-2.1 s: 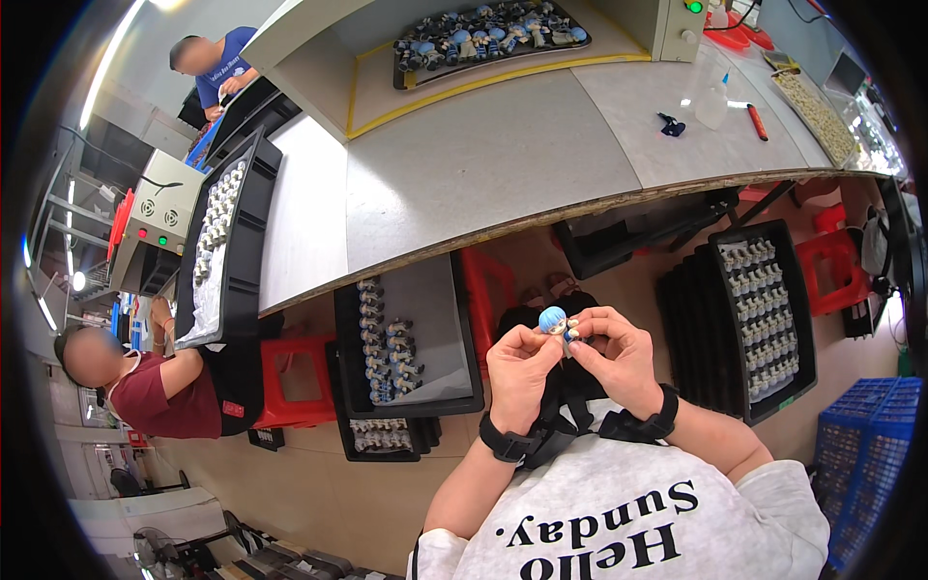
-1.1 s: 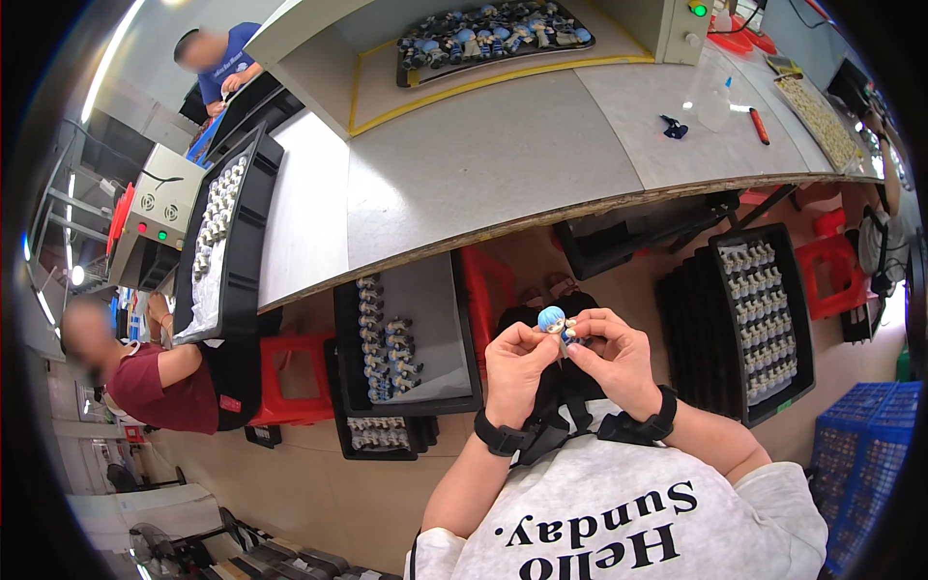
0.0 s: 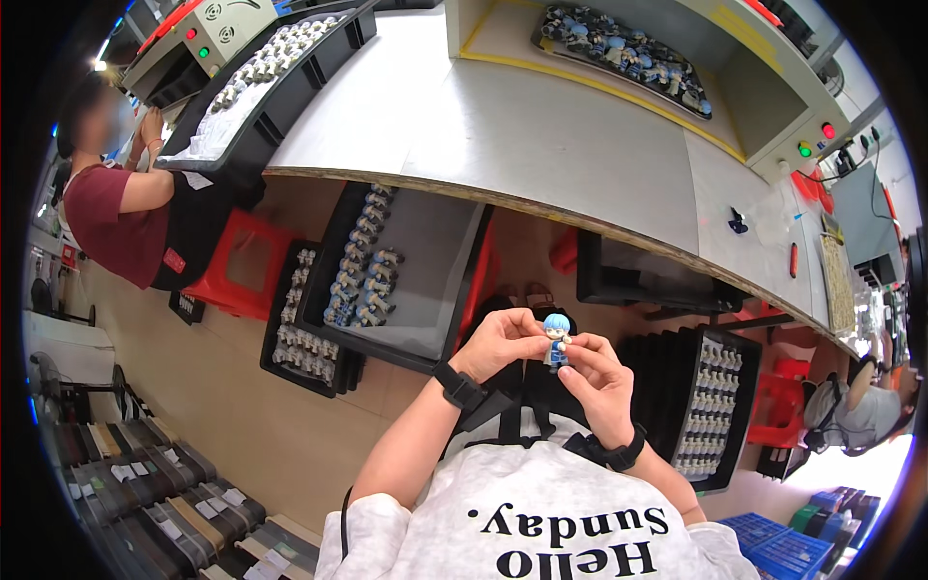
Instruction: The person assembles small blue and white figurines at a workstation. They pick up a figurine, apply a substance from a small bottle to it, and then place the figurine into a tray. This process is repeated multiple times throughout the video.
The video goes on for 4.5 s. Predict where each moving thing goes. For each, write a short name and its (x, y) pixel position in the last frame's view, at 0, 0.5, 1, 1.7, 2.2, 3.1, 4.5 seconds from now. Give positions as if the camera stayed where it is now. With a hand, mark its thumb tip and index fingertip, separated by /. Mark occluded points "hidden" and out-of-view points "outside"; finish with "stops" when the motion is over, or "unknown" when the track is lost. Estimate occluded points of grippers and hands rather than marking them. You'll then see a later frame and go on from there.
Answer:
blue-haired figurine: (557, 338) (555, 335) (560, 333) (560, 332) (561, 333) (559, 328) (503, 309)
left hand: (544, 340)/(538, 338) (545, 337)/(552, 304) (553, 340)/(556, 306) (552, 339)/(557, 311) (557, 339)/(560, 312) (552, 337)/(555, 306) (500, 304)/(499, 291)
right hand: (561, 374)/(561, 348) (561, 368)/(569, 345) (561, 362)/(568, 341) (562, 354)/(567, 344) (564, 356)/(569, 344) (564, 350)/(566, 338) (522, 324)/(528, 316)

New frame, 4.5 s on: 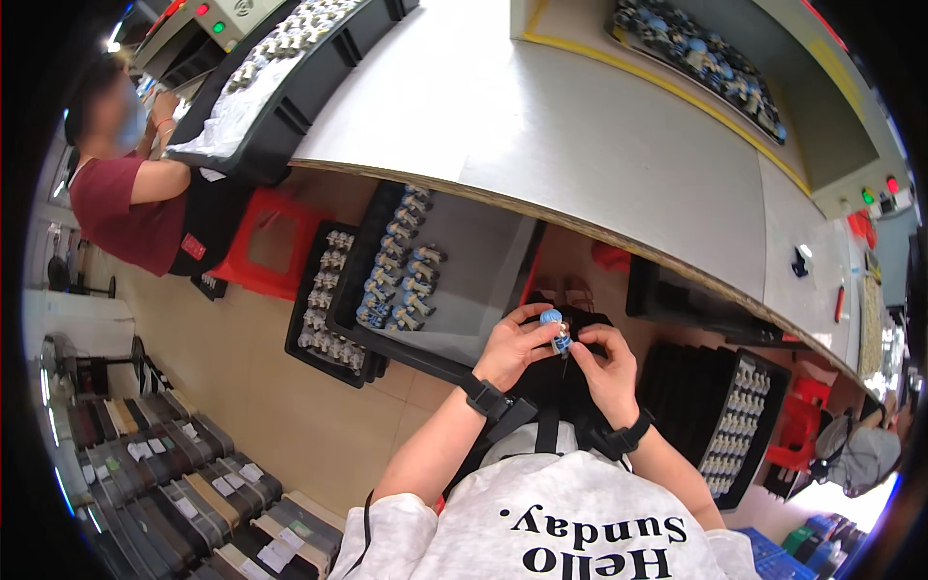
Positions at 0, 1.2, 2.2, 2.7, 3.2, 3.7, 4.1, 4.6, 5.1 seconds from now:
blue-haired figurine: (555, 329) hidden hidden hidden hidden (438, 240) stops
blue-haired figurine: hidden hidden hidden hidden (721, 42) (679, 309) (666, 341) (659, 351) (636, 348)
left hand: (552, 324)/(550, 306) (431, 235)/(413, 240) (398, 241)/(392, 231) (572, 232)/(581, 213) (579, 233)/(582, 213) (670, 307)/(678, 262) (654, 335)/(659, 303) (647, 344)/(659, 315) (628, 337)/(638, 309)
right hand: (574, 347)/(581, 339) (752, 90)/(744, 79) (746, 77)/(737, 63) (720, 65)/(708, 51) (732, 57)/(729, 51) (700, 329)/(703, 293) (667, 375)/(678, 351) (655, 380)/(665, 357) (774, 325)/(789, 320)

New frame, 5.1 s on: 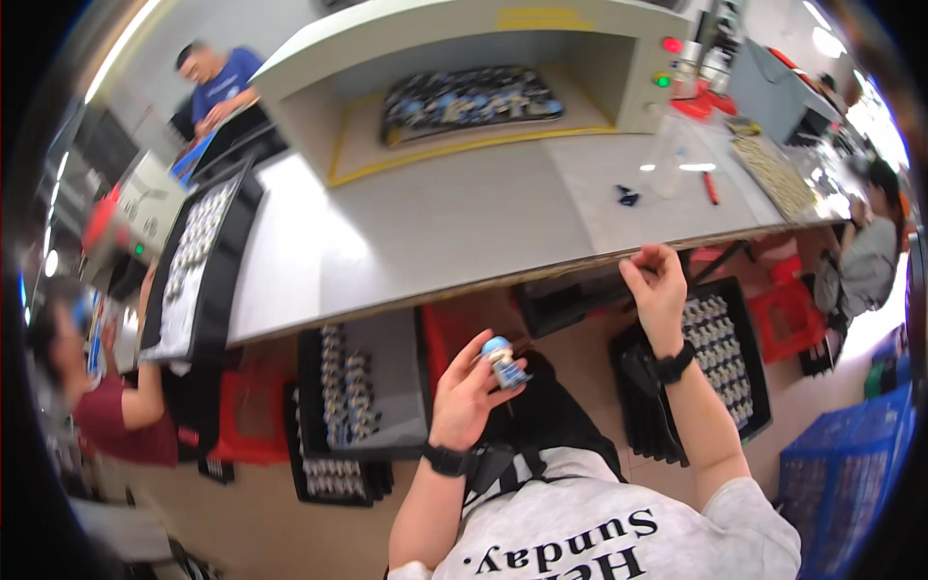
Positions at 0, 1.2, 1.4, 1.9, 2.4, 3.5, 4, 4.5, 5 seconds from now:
blue-haired figurine: (503, 362) (536, 354) (538, 357) (539, 359) (522, 367) stops
small squeeze bottle with blue nozzle: (667, 175) (667, 175) (667, 175) (667, 175) (667, 175) (580, 333) (578, 344) stops
left hand: (486, 358)/(490, 333) (528, 369)/(531, 359) (530, 372)/(534, 365) (529, 375)/(529, 367) (509, 371)/(507, 367) (516, 373)/(516, 369) (516, 376)/(517, 374) stops
right hand: (625, 262)/(641, 246) (541, 378)/(537, 349) (542, 381)/(539, 352) (542, 386)/(544, 355) (651, 244)/(669, 219) (589, 350)/(572, 322) (591, 359)/(572, 338) stops

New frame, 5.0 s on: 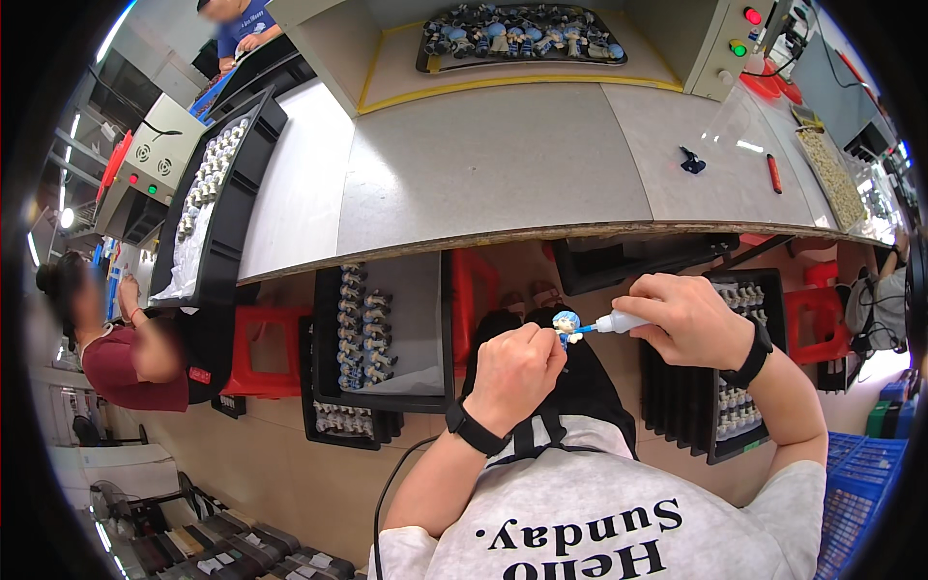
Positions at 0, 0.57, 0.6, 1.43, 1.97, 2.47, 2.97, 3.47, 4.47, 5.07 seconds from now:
blue-haired figurine: (566, 331) (565, 330) (564, 330) (558, 323) (579, 310) (580, 318) (586, 325) (597, 336) (607, 356) (595, 355)
small squeeze bottle with blue nozzle: (625, 320) (623, 322) (624, 320) (724, 147) (735, 149) stops
left hand: (554, 342)/(552, 344) (552, 341)/(550, 342) (551, 341)/(550, 341) (542, 330)/(545, 323) (559, 323)/(562, 316) (561, 335)/(563, 329) (572, 347)/(572, 336) (583, 356)/(584, 343) (589, 361)/(599, 350) (586, 359)/(576, 362)
right hand: (641, 332)/(625, 310) (641, 334)/(628, 313) (642, 331)/(631, 309) (718, 150)/(731, 141) (642, 295)/(650, 279) (593, 338)/(600, 329) (591, 345)/(599, 336) (599, 349)/(609, 346) (610, 372)/(617, 370) (603, 367)/(609, 365)

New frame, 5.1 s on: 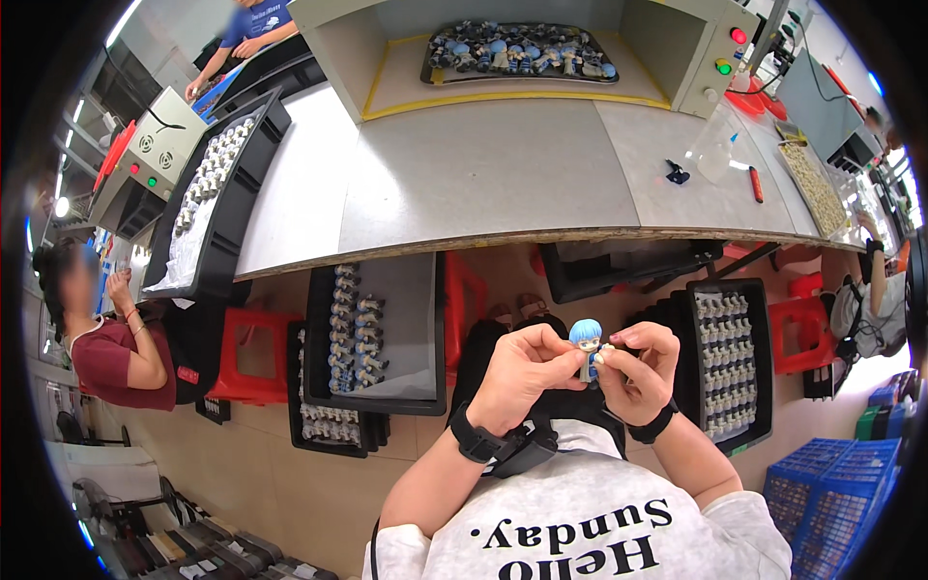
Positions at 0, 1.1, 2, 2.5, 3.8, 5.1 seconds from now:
blue-haired figurine: (587, 349) (571, 333) (562, 330) (563, 331) (563, 330) hidden
left hand: (578, 353)/(569, 356) (563, 341)/(554, 346) (553, 337)/(544, 343) stops
right hand: (594, 362)/(601, 358) (579, 361)/(586, 344) (577, 358)/(575, 342) (582, 354)/(575, 340) unknown

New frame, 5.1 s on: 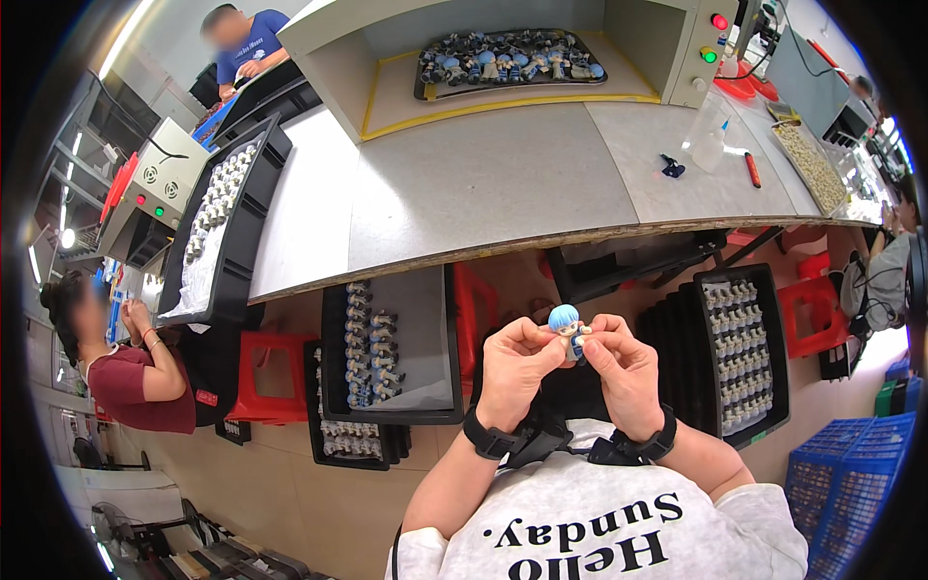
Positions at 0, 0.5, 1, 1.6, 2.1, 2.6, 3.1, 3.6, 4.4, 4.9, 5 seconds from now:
blue-haired figurine: hidden (568, 329) (568, 330) (568, 330) (537, 346) (468, 366) (455, 371) (443, 348) hidden hidden hidden

